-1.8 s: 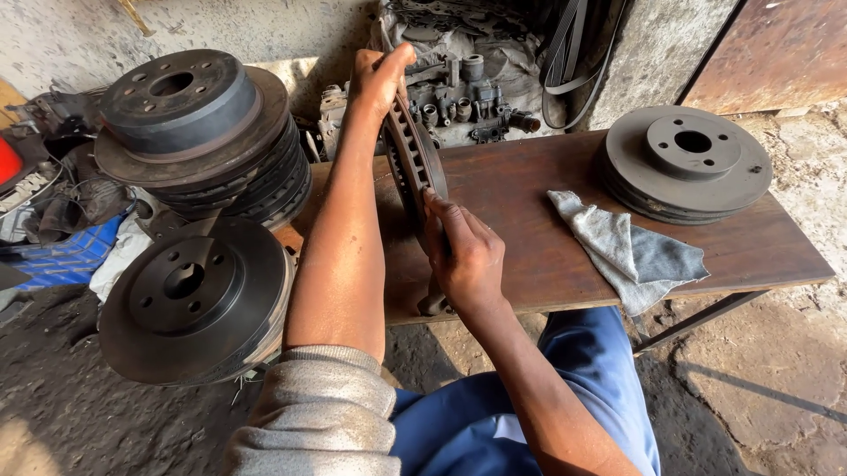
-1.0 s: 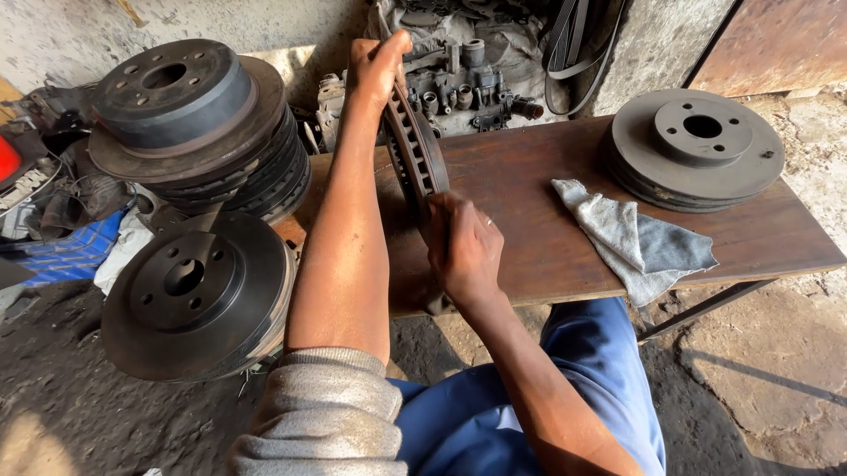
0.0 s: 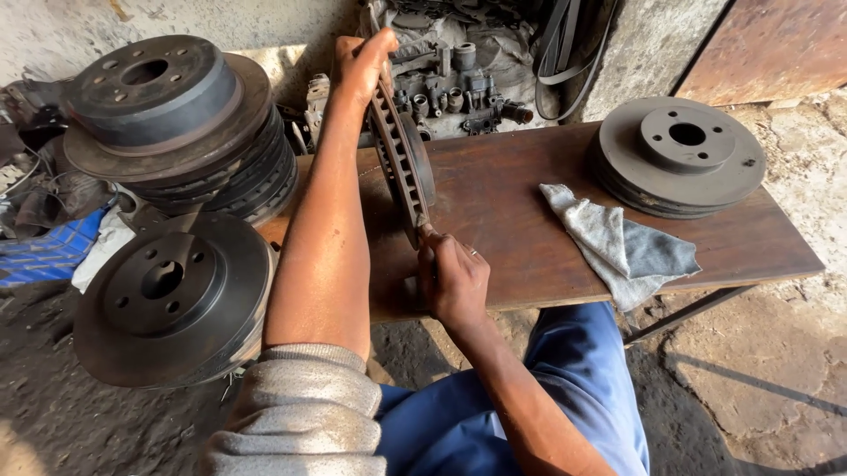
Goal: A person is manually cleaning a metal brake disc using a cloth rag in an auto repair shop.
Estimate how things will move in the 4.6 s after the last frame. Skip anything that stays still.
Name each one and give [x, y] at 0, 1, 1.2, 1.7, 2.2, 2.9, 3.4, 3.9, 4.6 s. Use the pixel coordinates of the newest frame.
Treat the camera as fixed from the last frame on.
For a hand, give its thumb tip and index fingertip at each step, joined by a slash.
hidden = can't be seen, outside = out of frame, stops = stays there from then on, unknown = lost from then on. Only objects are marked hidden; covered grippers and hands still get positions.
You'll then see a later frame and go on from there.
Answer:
dirty brown rag: [421, 280] [412, 281] [411, 277] [414, 285] [415, 274] [408, 300] [414, 312] [412, 284] [412, 298]
left hand: [394, 39]/[387, 70] [391, 43]/[388, 78] [392, 46]/[389, 80] [393, 43]/[391, 77] [391, 49]/[398, 74] [371, 32]/[393, 103] [384, 46]/[396, 40] [380, 46]/[394, 61] [385, 47]/[392, 62]
right hand: [429, 243]/[427, 246] [425, 242]/[430, 230] [413, 238]/[431, 226] [398, 241]/[429, 238] [399, 244]/[427, 239] [392, 211]/[421, 210] [402, 179]/[421, 181] [407, 226]/[407, 197] [404, 192]/[398, 171]

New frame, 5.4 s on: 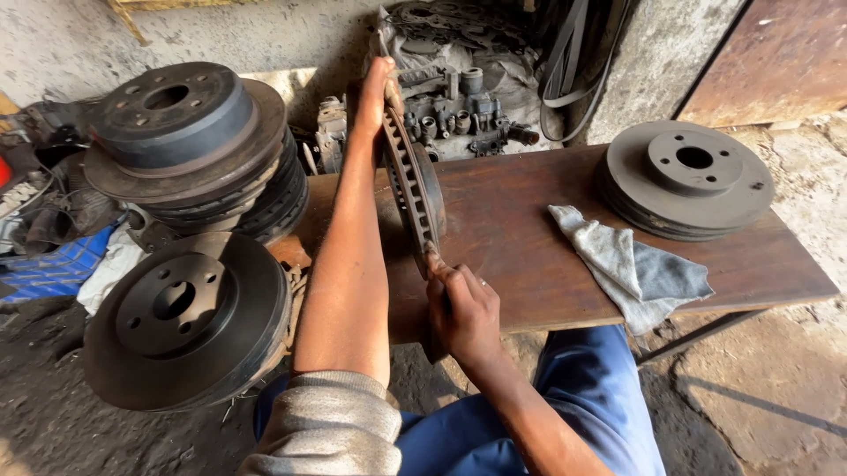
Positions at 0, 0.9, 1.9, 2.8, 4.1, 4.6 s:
vented metal brake disc: [413, 182] [413, 181] [412, 186] [414, 179] [413, 189] [417, 203]
dirty brown rag: [433, 331] [429, 320] [425, 337] [420, 298] [416, 326] [424, 327]
left hand: [389, 61]/[399, 88] [387, 64]/[396, 98] [387, 62]/[389, 79] [390, 64]/[390, 82] [385, 63]/[390, 89] [364, 111]/[386, 134]
right hand: [436, 273]/[435, 271] [432, 233]/[434, 230] [434, 289]/[446, 286] [437, 244]/[452, 236] [421, 281]/[442, 287] [421, 273]/[437, 270]

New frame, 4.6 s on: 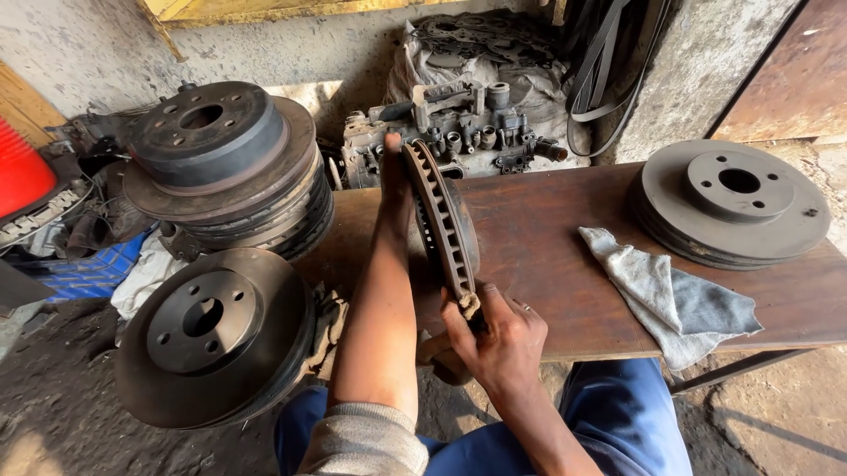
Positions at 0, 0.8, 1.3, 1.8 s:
left hand: [390, 131]/[411, 153] [390, 105]/[416, 141] [385, 142]/[417, 153] [437, 208]/[411, 198]
right hand: [446, 299]/[462, 296] [442, 306]/[474, 292] [446, 307]/[465, 311] [440, 321]/[452, 280]

